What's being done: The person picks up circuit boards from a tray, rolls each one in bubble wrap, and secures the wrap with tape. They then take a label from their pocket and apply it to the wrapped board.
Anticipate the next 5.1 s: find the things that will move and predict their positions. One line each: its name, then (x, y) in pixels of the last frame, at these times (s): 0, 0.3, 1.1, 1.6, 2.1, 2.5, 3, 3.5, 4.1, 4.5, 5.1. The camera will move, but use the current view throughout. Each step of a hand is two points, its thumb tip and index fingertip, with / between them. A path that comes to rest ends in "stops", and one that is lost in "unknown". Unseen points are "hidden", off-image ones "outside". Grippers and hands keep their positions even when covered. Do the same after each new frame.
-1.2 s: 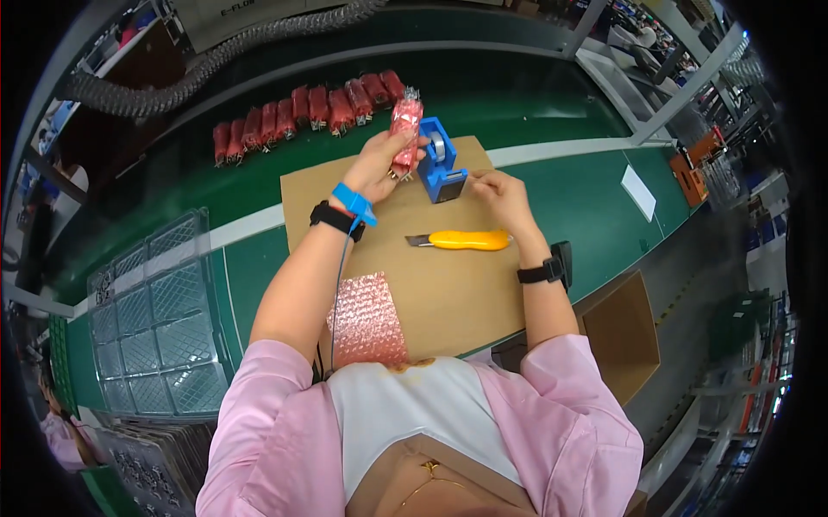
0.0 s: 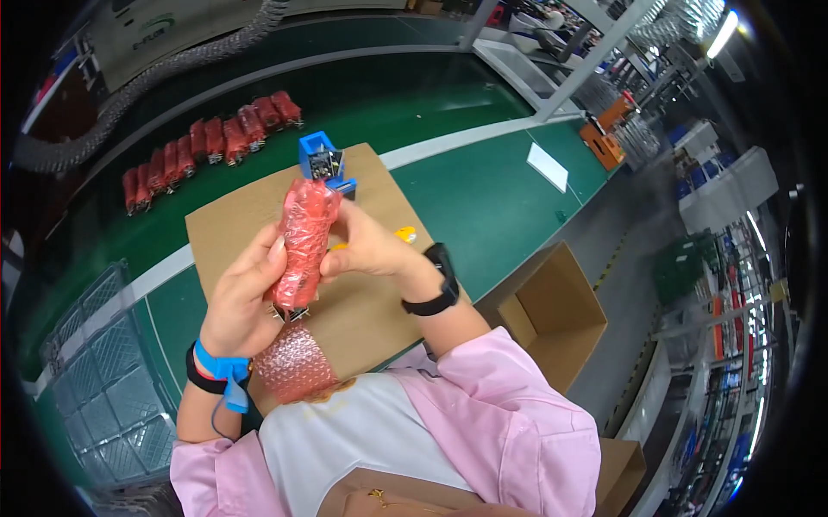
circuit board wrapped in pink bubble wrap: (304, 243) (329, 296) (149, 218) (151, 222) (153, 226) stops
white label strip: hidden hidden hidden hidden (263, 493) (270, 484) (207, 376) (247, 342) (235, 316) (244, 323) (221, 306)
left hand: (275, 236)/(311, 214) (313, 274)/(343, 266) (156, 223)/(136, 218) (234, 414)/(223, 397) outside/(265, 516) (269, 496)/(260, 493) (182, 375)/(195, 381) (240, 344)/(241, 337) (240, 334)/(250, 324) (245, 328)/(251, 317) (233, 325)/(233, 314)
right hand: (335, 264)/(317, 179) (365, 307)/(344, 245) (323, 492)/(295, 493) (305, 457)/(294, 479) (315, 450)/(302, 468) (324, 456)/(311, 473) (232, 383)/(200, 339) (256, 334)/(246, 324) (253, 335)/(247, 330) (254, 322)/(247, 315) (241, 325)/(245, 320)

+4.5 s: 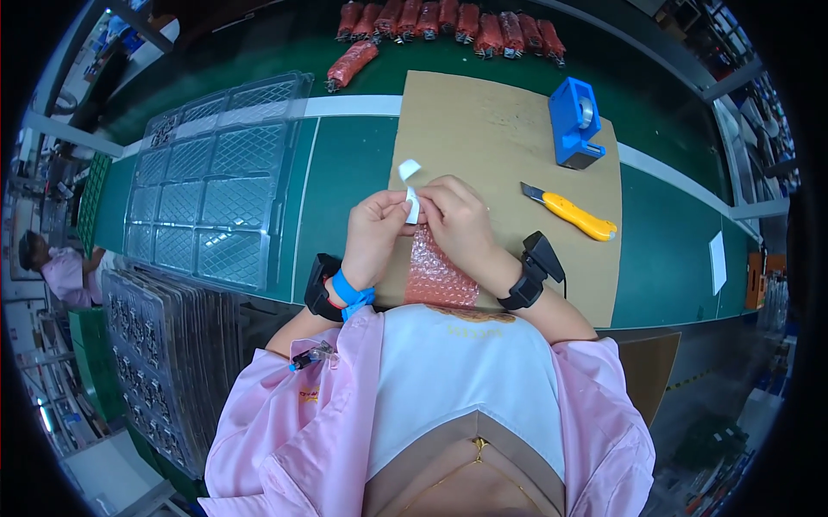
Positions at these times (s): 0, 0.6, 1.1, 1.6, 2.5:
white label strip: (411, 196) (398, 166) (406, 165) (394, 170) (397, 177)
left hand: (410, 201)/(421, 195) (395, 190)/(400, 181) (398, 180)/(405, 173) (398, 171)/(403, 180) (397, 183)/(404, 192)
right hand: (424, 201)/(422, 191) (411, 196)/(416, 194) (415, 183)/(424, 191) stops

